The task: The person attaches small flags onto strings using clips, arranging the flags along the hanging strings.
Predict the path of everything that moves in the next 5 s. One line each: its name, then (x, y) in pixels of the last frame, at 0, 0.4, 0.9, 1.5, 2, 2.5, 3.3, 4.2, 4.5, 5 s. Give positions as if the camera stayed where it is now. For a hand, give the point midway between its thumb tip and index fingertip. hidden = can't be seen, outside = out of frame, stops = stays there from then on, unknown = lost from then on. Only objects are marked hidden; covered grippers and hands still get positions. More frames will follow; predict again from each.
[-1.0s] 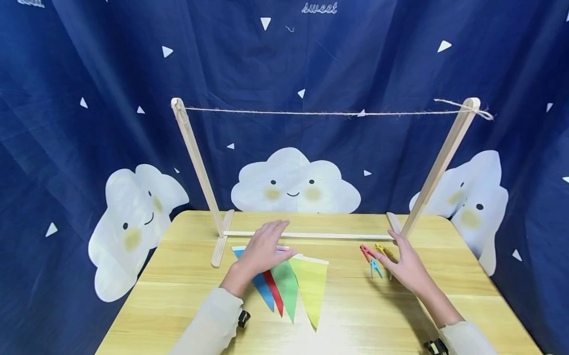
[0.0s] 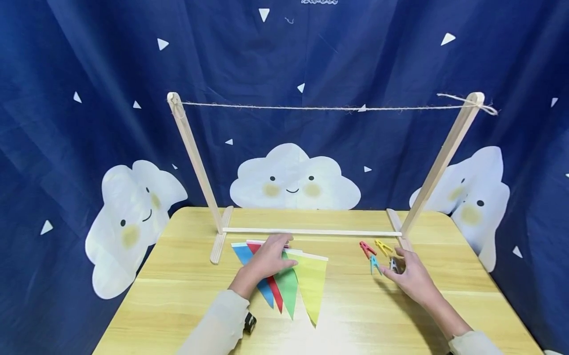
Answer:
yellow triangular flag: (310, 281) (310, 281) (310, 281) (310, 281) (311, 279) (312, 278) (314, 277) (317, 268) (316, 264) (317, 251)
gray clothespin: (393, 264) (393, 264) (394, 266) (394, 266) (395, 265) (394, 266) (394, 265) (395, 262) (395, 256) (391, 244)
left hand: (293, 251) (295, 253) (293, 254) (295, 254) (294, 254) (293, 256) (299, 256) (301, 248) (302, 244) (302, 235)
right hand: (388, 259) (389, 266) (390, 270) (392, 271) (393, 272) (393, 274) (395, 274) (399, 270) (397, 261) (394, 249)

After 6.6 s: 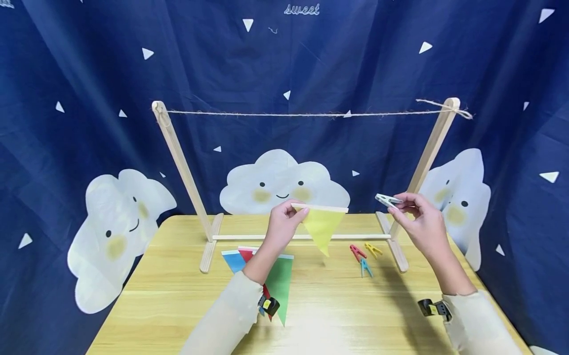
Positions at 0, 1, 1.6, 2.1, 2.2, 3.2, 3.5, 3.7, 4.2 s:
yellow triangular flag: (322, 224) (337, 204) (351, 190) (360, 178) (361, 177) (380, 159) (389, 154) (392, 151) (399, 146)
gray clothespin: (387, 200) (399, 171) (411, 152) (418, 131) (420, 129) (431, 98) stops
left hand: (307, 209) (322, 187) (337, 169) (345, 157) (347, 156) (364, 139) (372, 133) (375, 129) (384, 126)
right hand: (393, 205) (406, 172) (421, 151) (428, 128) (430, 126) (441, 93) (442, 89) stops

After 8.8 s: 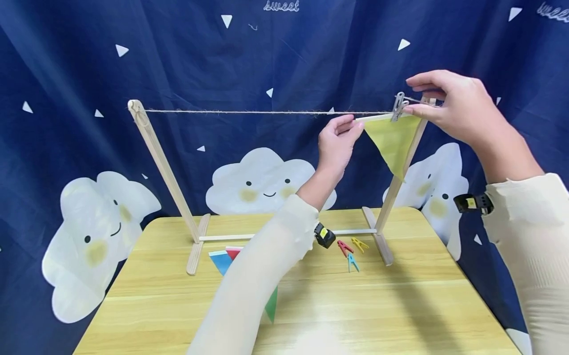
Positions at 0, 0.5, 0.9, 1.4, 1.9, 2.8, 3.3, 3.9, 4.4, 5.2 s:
green triangular flag: (272, 304) (272, 304) (272, 304) (272, 304) (272, 304) (272, 304) (272, 304) (259, 275) stops
left hand: (359, 119) (334, 134) (305, 156) (286, 185) (278, 213) (254, 248) (252, 253) (250, 255) stops
right hand: (410, 92) (413, 118) (405, 158) (385, 193) (368, 217) (354, 258) (350, 268) stops

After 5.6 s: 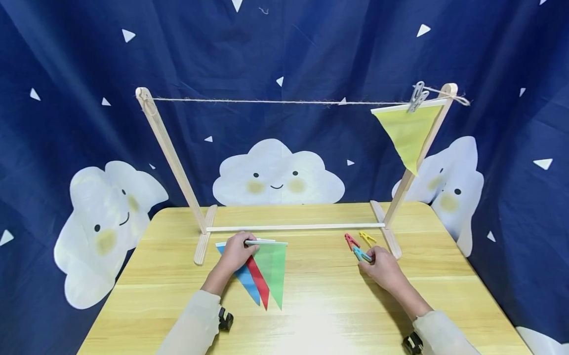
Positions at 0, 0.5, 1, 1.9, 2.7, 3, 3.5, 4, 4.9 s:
green triangular flag: (271, 265) (271, 263) (272, 260) (275, 240) (286, 222) (289, 217) (295, 205) (303, 196) (318, 175)
light blue clothespin: (361, 254) (365, 250) (366, 241) (366, 222) (364, 202) (364, 194) (364, 178) (366, 163) (370, 130)
left hand: (256, 247) (258, 243) (260, 238) (262, 223) (270, 207) (274, 202) (279, 190) (286, 179) (299, 157)
right hand: (364, 263) (370, 255) (370, 245) (369, 224) (368, 204) (370, 197) (369, 180) (372, 163) (377, 128)

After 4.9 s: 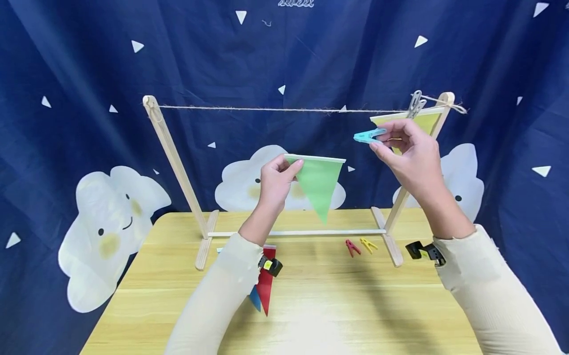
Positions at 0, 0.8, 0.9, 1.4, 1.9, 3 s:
green triangular flag: (318, 180) (325, 165) (327, 164) (333, 156) (337, 153) (344, 146)
light blue clothespin: (368, 136) (374, 108) (373, 105) (368, 98) (366, 97) (357, 103)
left hand: (300, 162) (307, 145) (308, 143) (313, 135) (317, 131) (323, 123)
right hand: (376, 135) (380, 104) (379, 101) (375, 93) (372, 89) (359, 95)

